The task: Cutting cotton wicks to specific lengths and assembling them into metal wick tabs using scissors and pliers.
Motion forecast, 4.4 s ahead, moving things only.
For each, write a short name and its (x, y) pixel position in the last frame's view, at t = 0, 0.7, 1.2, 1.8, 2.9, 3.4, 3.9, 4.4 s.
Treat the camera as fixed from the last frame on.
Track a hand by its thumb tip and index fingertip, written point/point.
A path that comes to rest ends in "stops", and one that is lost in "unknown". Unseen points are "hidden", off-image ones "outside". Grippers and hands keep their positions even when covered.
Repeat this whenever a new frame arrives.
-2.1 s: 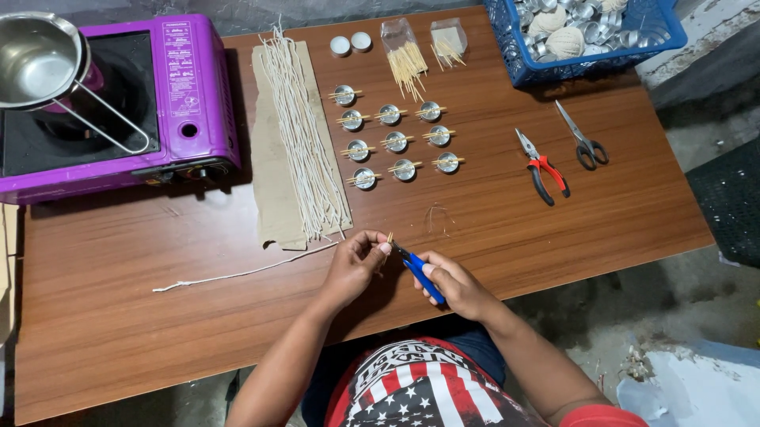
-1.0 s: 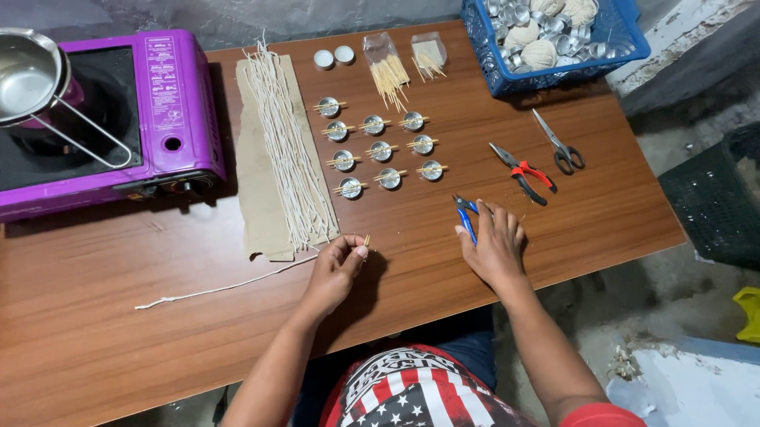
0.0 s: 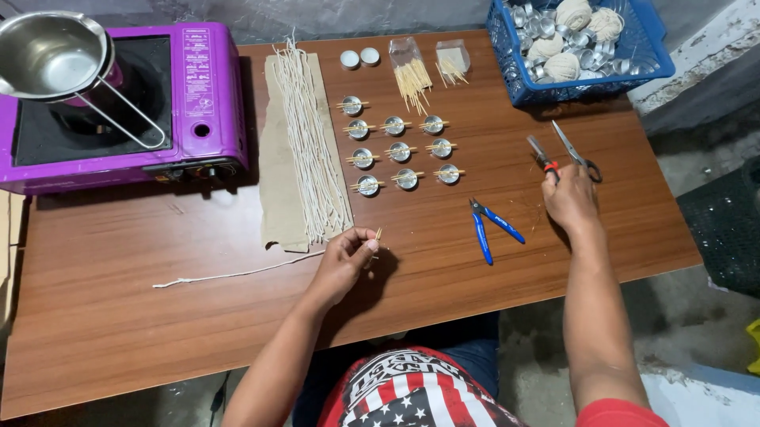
red and black needle-nose pliers: (550, 167) (468, 234) (425, 245) (423, 261) (422, 266) (425, 267) (431, 260) (425, 260)
wire-bound pair of toothpicks: (376, 238) (381, 245) (379, 239) (381, 238) (390, 260) (392, 266) (396, 251) (391, 250)
left hand: (377, 242)/(378, 239) (378, 249)/(381, 247) (377, 244)/(380, 242) (376, 243)/(377, 237) (386, 263)/(391, 262) (388, 271)/(393, 271) (396, 262)/(394, 251) (389, 257)/(389, 251)
right hand: (550, 176)/(562, 177) (465, 263)/(469, 250) (420, 259)/(439, 257) (422, 280)/(433, 275) (421, 288)/(430, 278) (423, 287)/(433, 277) (427, 282)/(439, 272) (423, 280)/(435, 271)

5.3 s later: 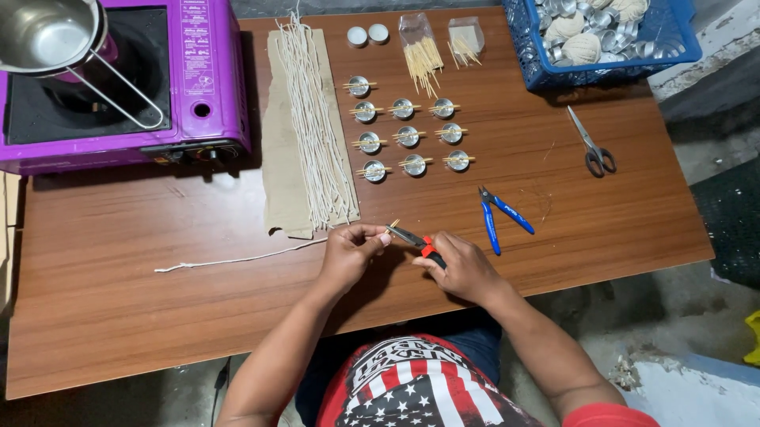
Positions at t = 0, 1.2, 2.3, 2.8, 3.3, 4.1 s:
wire-bound pair of toothpicks: (391, 228) (399, 248) stops
left hand: (389, 235)/(387, 228) (394, 256)/(396, 251) (390, 260)/(394, 253) (387, 258)/(390, 251) (387, 255)/(388, 248) (392, 259)/(393, 252)
right hand: (416, 262)/(434, 254) (434, 275)/(446, 265) (432, 264)/(446, 262) (425, 267)/(442, 262) (423, 266)/(442, 261) (433, 263)/(448, 264)

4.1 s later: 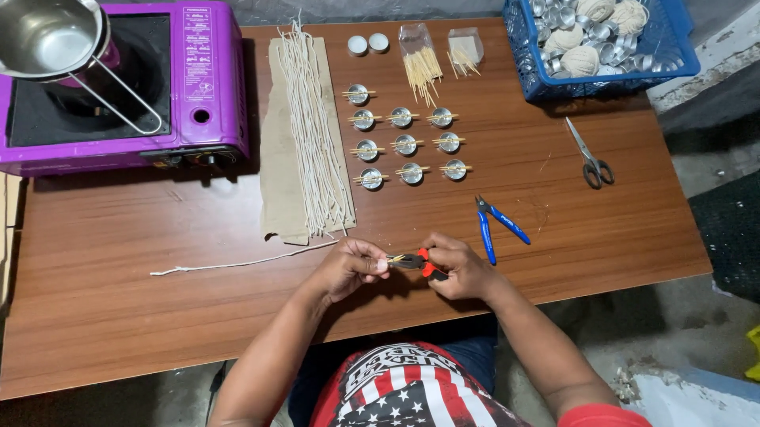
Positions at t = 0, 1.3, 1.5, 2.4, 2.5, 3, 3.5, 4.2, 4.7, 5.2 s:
red and black needle-nose pliers: (424, 262) (426, 267) (425, 266) (420, 272) (422, 272) (431, 272) (437, 270) stops
wire-bound pair of toothpicks: (393, 260) (396, 266) (395, 264) (399, 249) (399, 247) (405, 248) (407, 250) (412, 250) stops
left hand: (387, 267)/(389, 260) (389, 273)/(390, 265) (388, 271)/(389, 263) (395, 255)/(396, 250) (395, 254)/(396, 249) (404, 256)/(403, 250) (407, 258)/(407, 253) stops
right hand: (427, 272)/(442, 274) (427, 277)/(442, 276) (430, 279)/(443, 276) (416, 295)/(436, 287) (419, 295)/(438, 287) (428, 293)/(448, 285) (432, 291)/(454, 284) stops

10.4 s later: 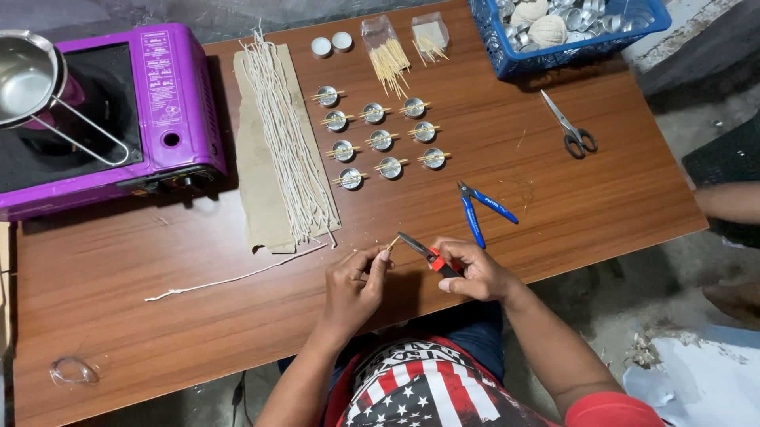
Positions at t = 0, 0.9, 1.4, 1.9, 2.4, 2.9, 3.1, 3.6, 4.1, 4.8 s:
red and black needle-nose pliers: (436, 260) (426, 268) (423, 268) (438, 244) (559, 152) (545, 165) stops
wire-bound pair of toothpicks: (391, 246) (395, 249) (393, 248) (391, 242) (372, 241) (369, 238) (365, 239) (381, 248) (384, 245) (387, 233)
left hand: (388, 253)/(392, 247) (392, 258)/(397, 255) (390, 255)/(395, 254) (387, 251)/(391, 250) (366, 246)/(370, 250) (364, 244)/(367, 244) (358, 246)/(364, 241) (374, 252)/(377, 249) (378, 253)/(378, 249) (308, 253)/(306, 249)
right hand: (436, 284)/(451, 274) (427, 291)/(444, 282) (426, 291)/(441, 282) (439, 267)/(454, 262) (551, 171)/(566, 173) (537, 182)/(551, 174) (549, 176)/(559, 168) (392, 246)/(389, 241) (391, 240)/(391, 244) (396, 237)/(392, 230)

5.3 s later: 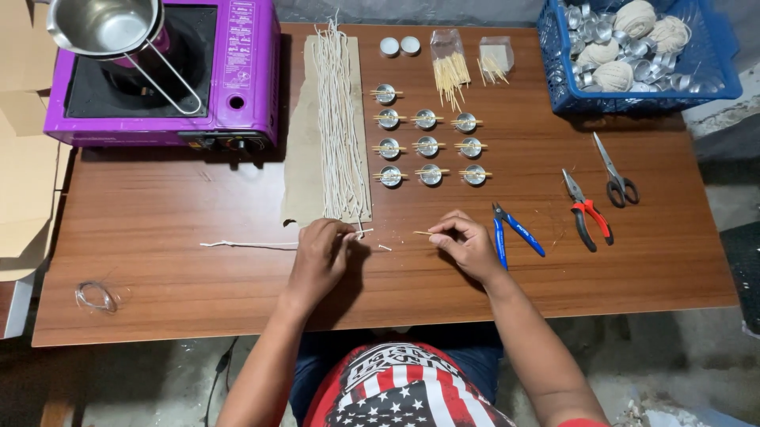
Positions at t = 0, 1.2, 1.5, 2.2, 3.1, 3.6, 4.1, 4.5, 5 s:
wire-bound pair of toothpicks: (426, 234) (420, 234) (421, 234) (414, 230) (413, 230) (414, 233) (411, 240) stops
short cut piece of white wick: (385, 248) (389, 248) (391, 243) (393, 226) (398, 225) (400, 226) (409, 237) (412, 235) (415, 240)
left hand: (353, 236)/(353, 236) (380, 246)/(380, 245) (382, 246)/(377, 244) (392, 231)/(393, 223) (397, 232)/(396, 224) (400, 232)/(398, 225) (402, 246)/(398, 232) (413, 245)/(398, 218) (412, 249)/(383, 231)
right hand: (432, 237)/(431, 230) (427, 244)/(425, 233) (426, 244)/(425, 234) (420, 238)/(422, 230) (420, 236)/(420, 229) (421, 239)/(420, 236) (418, 244)/(417, 239) (420, 242)/(421, 237) (417, 246)/(416, 241)

